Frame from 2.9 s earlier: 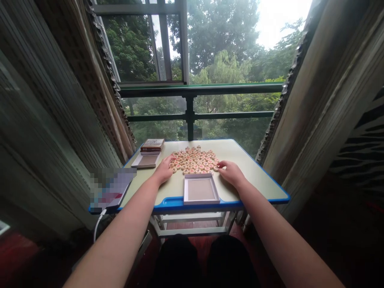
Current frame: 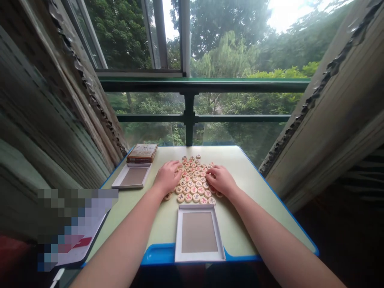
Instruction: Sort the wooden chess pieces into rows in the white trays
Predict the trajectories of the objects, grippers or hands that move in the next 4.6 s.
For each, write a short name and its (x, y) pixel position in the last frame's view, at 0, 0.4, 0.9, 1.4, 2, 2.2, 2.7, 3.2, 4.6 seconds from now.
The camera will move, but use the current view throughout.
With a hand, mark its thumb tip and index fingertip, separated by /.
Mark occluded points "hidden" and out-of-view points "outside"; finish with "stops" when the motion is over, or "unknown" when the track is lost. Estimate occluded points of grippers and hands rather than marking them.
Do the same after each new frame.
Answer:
left hand: (181, 170)/(183, 165) (176, 168)/(181, 164) (167, 169)/(173, 162) (165, 165)/(167, 165) (161, 167)/(166, 163) (160, 168)/(165, 161) (166, 170)/(168, 166) (174, 171)/(177, 166) (184, 174)/(187, 173)
right hand: (207, 174)/(207, 176) (205, 174)/(203, 173) (207, 172)/(209, 165) (214, 170)/(214, 167) (212, 171)/(210, 171) (212, 172)/(210, 171) (213, 171)/(210, 171) (211, 171)/(209, 171) (207, 180)/(202, 179)

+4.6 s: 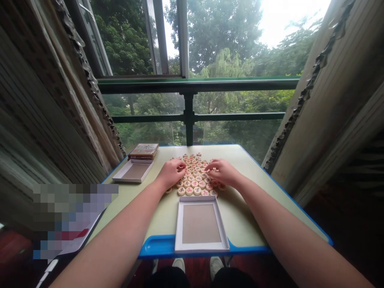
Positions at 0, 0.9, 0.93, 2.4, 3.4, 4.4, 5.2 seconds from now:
round wooden chess piece with red character: hidden hidden hidden (205, 168) (189, 215) (183, 205) (183, 205)
round wooden chess piece with red character: hidden hidden hidden (172, 158) (174, 164) (177, 163) (194, 173)
left hand: (185, 169)/(187, 168) (185, 169)/(188, 169) (185, 169)/(187, 169) (174, 157)/(178, 155) (177, 163)/(179, 161) (182, 165)/(184, 162) (190, 174)/(194, 159)
right hand: (208, 173)/(203, 173) (207, 164)/(206, 154) (206, 164)/(205, 153) (205, 167)/(200, 165) (195, 217)/(190, 218) (186, 197)/(185, 198) (192, 178)/(192, 176)

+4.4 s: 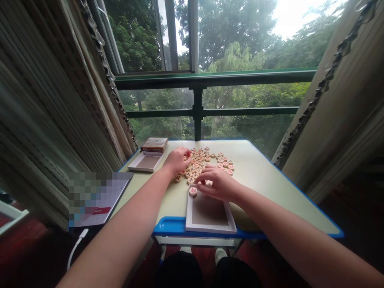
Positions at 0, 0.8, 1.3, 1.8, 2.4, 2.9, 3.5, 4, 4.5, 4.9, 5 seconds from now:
round wooden chess piece with red character: (186, 156) (202, 165) (193, 189) stops
round wooden chess piece with red character: hidden hidden hidden hidden (195, 152) (194, 150) (201, 207) (196, 204) (194, 204) stops
left hand: (191, 158)/(193, 155) (199, 165)/(203, 152) (195, 157)/(195, 159) (183, 154)/(183, 155) (180, 151)/(181, 153) (183, 150)/(183, 145) (187, 152)/(189, 151) stops
right hand: (196, 185)/(195, 187) (201, 169)/(201, 167) (194, 193)/(193, 191) (207, 165)/(205, 167) (193, 151)/(199, 152) (191, 152)/(193, 150) (201, 207)/(203, 206) (204, 210)/(204, 211) (196, 211)/(201, 206) (191, 207)/(199, 203) (191, 207)/(200, 204)

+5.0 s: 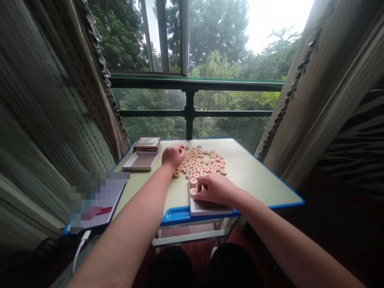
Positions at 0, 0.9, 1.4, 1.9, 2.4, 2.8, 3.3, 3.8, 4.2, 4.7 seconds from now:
left hand: (182, 149)/(184, 149) (187, 157)/(188, 159) (187, 158)/(188, 160) (185, 157)/(186, 160) (185, 157)/(186, 159) (190, 159)/(190, 160) (202, 167)/(200, 167) stops
right hand: (193, 195)/(200, 192) (206, 164)/(204, 162) (202, 170)/(201, 170) (209, 168)/(206, 167) (209, 164)/(206, 167) (207, 165)/(207, 167) (209, 162)/(208, 164) (210, 165)/(208, 166) (206, 166)/(204, 164) (207, 164)/(204, 165)

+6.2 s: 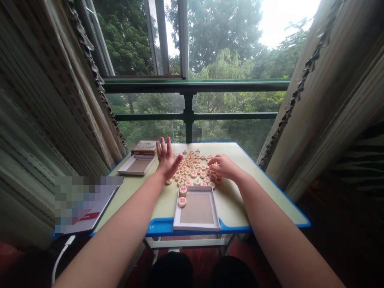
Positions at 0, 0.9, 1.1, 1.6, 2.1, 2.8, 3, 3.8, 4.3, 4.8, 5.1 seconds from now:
round wooden chess piece with red character: hidden hidden hidden hidden hidden hidden hidden (168, 168) (176, 165) (193, 183) (190, 182)
left hand: (182, 155)/(168, 137) (167, 167)/(169, 164) (169, 169)/(172, 166) (166, 171)/(167, 168) (162, 172)/(166, 169) (176, 170)/(175, 164) (176, 169)/(177, 167) (166, 171)/(170, 169) (176, 165)/(176, 163) (191, 180)/(190, 176) (187, 172)/(190, 176)
right hand: (210, 167)/(207, 167) (214, 170)/(209, 170) (217, 175)/(212, 173) (224, 178)/(220, 169) (223, 178)/(219, 171) (219, 177)/(215, 173) (220, 177)/(215, 173) (220, 178)/(215, 176) (207, 181)/(202, 173) (195, 190)/(192, 181) (196, 187)/(193, 182)

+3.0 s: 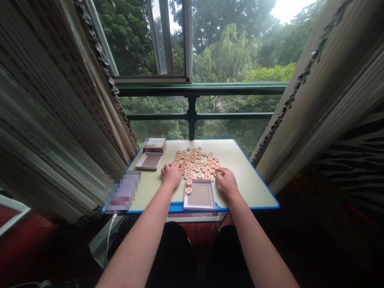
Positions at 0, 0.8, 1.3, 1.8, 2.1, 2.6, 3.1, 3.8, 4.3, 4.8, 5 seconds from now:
round wooden chess piece with red character: hidden (176, 164) (183, 164) (197, 179) (196, 178) (186, 190) (187, 189) (190, 188) (188, 188) stops
left hand: (183, 166)/(183, 163) (175, 167)/(178, 165) (184, 164)/(184, 162) (196, 177)/(195, 174) (194, 172)/(195, 174) (182, 164)/(183, 173) stops
right hand: (218, 173)/(214, 169) (218, 173)/(215, 171) (208, 177)/(204, 171) (199, 184)/(197, 178) (200, 182)/(198, 179) (186, 192)/(187, 192) (188, 190)/(189, 190) (192, 189)/(193, 187) (189, 190)/(192, 189) (188, 191)/(189, 189) (188, 191)/(188, 189)

